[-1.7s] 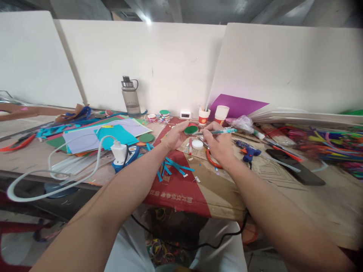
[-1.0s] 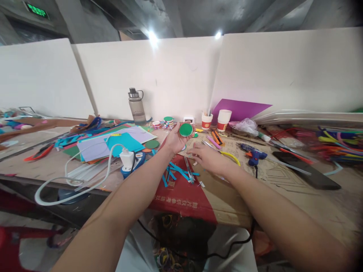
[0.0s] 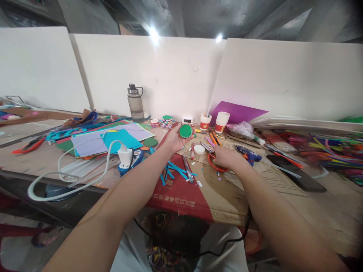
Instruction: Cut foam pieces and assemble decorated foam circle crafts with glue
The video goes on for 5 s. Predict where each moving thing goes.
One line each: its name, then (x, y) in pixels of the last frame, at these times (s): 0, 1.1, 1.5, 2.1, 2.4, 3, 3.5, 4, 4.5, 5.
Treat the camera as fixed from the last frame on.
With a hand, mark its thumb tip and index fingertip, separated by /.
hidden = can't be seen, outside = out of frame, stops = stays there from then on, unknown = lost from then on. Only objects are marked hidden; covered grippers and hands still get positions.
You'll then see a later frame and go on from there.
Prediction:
scissors with red and yellow handles: (216, 159) (208, 143) (205, 146) (203, 149) (203, 149) (205, 148) (205, 148) (206, 148) (201, 148) (202, 149)
right hand: (216, 159)/(214, 155) (201, 143)/(205, 145) (200, 146)/(203, 148) (196, 150)/(199, 153) (196, 149)/(200, 153) (195, 147)/(200, 153) (196, 146)/(195, 150) (197, 148)/(200, 153) (192, 144)/(193, 150) (190, 145)/(197, 153)

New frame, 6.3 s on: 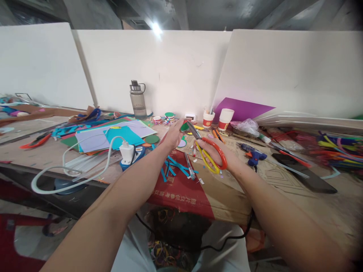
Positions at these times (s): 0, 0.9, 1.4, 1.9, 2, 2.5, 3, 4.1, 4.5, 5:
scissors with red and yellow handles: (204, 146) (203, 149) (209, 142) (206, 143) (207, 143) (207, 142) (207, 143) (207, 143) (211, 141) (208, 140)
left hand: (185, 117)/(191, 121) (185, 118)/(190, 122) (175, 112)/(184, 122) (175, 111)/(179, 122) (176, 111)/(179, 122) (180, 112)/(184, 123) (180, 112)/(183, 124) (179, 115)/(184, 125) (179, 112)/(186, 119) (184, 117)/(188, 115)
right hand: (195, 141)/(203, 152) (197, 155)/(200, 156) (209, 141)/(204, 135) (209, 143)/(204, 134) (209, 143)/(204, 134) (209, 142)/(204, 133) (211, 144)/(204, 134) (211, 145)/(204, 136) (211, 142)/(204, 134) (202, 142)/(199, 140)

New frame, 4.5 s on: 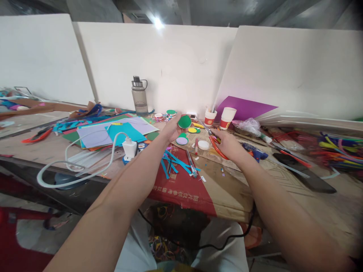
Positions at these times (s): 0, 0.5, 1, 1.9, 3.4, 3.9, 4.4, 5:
scissors with red and yellow handles: (213, 140) (211, 138) (208, 141) (209, 142) (206, 144) (207, 144) (209, 142) (211, 139)
left hand: (181, 110)/(188, 117) (187, 114)/(191, 112) (185, 113)/(191, 111) (181, 114)/(188, 114) (190, 117)/(195, 116) (191, 118)/(195, 117) (191, 117)/(195, 117) (184, 111)/(187, 120)
right hand: (214, 141)/(206, 132) (205, 140)/(202, 138) (200, 144)/(201, 146) (198, 144)/(205, 146) (199, 145)/(201, 147) (200, 140)/(202, 147) unknown

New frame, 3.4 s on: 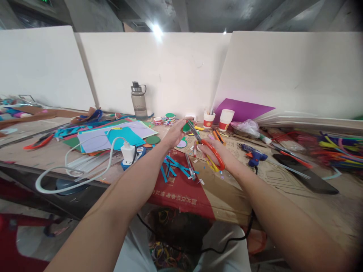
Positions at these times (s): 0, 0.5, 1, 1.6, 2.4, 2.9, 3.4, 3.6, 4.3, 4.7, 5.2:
left hand: (188, 120)/(193, 119) (189, 121)/(193, 120) (188, 120)/(193, 120) (181, 114)/(185, 123) (184, 117)/(186, 127) stops

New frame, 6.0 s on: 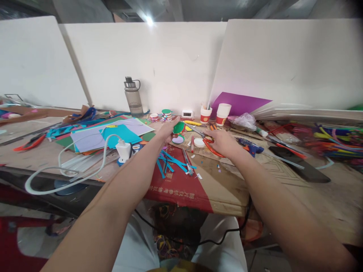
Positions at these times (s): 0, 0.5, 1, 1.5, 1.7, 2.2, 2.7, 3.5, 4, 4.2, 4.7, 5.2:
round craft with green foam top: (179, 128) (176, 127) (193, 136) (195, 137) (188, 129) (187, 127) (189, 126) (197, 126) (199, 126) (197, 126) (192, 128) (200, 130)
scissors with red and yellow handles: (206, 139) (207, 139) (217, 124) (215, 130) (214, 137) (216, 152) stops
white round cap: (199, 142) (199, 142) (199, 142) (199, 142) (199, 142) (199, 142) (203, 131) (202, 125) (204, 125) (202, 125) (194, 124) (201, 126)
left hand: (181, 116)/(182, 126) (178, 116)/(180, 124) (199, 123)/(199, 133) (199, 125)/(201, 134) (187, 118)/(195, 123) (184, 119)/(193, 119) (187, 120)/(192, 118) (198, 121)/(204, 115) (203, 125)/(208, 117) (204, 129)/(205, 118) (193, 124)/(195, 121) (203, 127)/(201, 126)
right hand: (209, 141)/(202, 132) (211, 142)/(204, 133) (205, 127)/(206, 116) (210, 133)/(208, 122) (216, 139)/(215, 136) (204, 140)/(207, 136) (203, 135)/(202, 127) (200, 132)/(202, 119) (201, 133)/(204, 120) (200, 134)/(200, 122) (208, 125)/(205, 125) (205, 127)/(205, 128)

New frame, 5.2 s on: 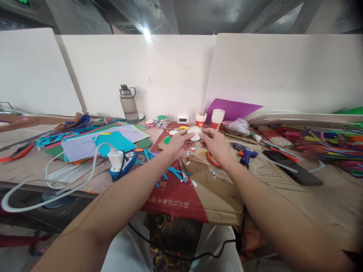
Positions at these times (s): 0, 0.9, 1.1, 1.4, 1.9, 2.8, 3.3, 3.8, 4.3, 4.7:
round craft with green foam top: (195, 137) (197, 134) (197, 134) (195, 135) (194, 141) (179, 129) (182, 129) (187, 131) (192, 135) (193, 136)
clear and teal pen: (183, 170) (183, 170) (183, 170) (183, 170) (183, 170) (183, 170) (179, 168) (216, 127) (218, 131) (216, 130)
white round cap: (195, 133) (198, 130) (197, 130) (195, 132) (194, 139) (178, 127) (182, 126) (186, 129) (194, 138) (194, 139)
left hand: (197, 134)/(196, 132) (197, 134)/(198, 131) (198, 134)/(199, 131) (199, 134)/(199, 131) (199, 134)/(197, 136) (180, 123)/(178, 123) (185, 128)/(185, 125) (191, 131)/(191, 129) (196, 137)/(200, 134) (196, 138)/(200, 133)
right hand: (199, 134)/(200, 135) (199, 134)/(198, 130) (200, 133)/(199, 131) (199, 135)/(197, 134) (198, 134)/(199, 139) (195, 149)/(188, 148) (181, 163)/(179, 165) (200, 134)/(201, 133) (204, 130)/(204, 132) (204, 132)/(204, 133)

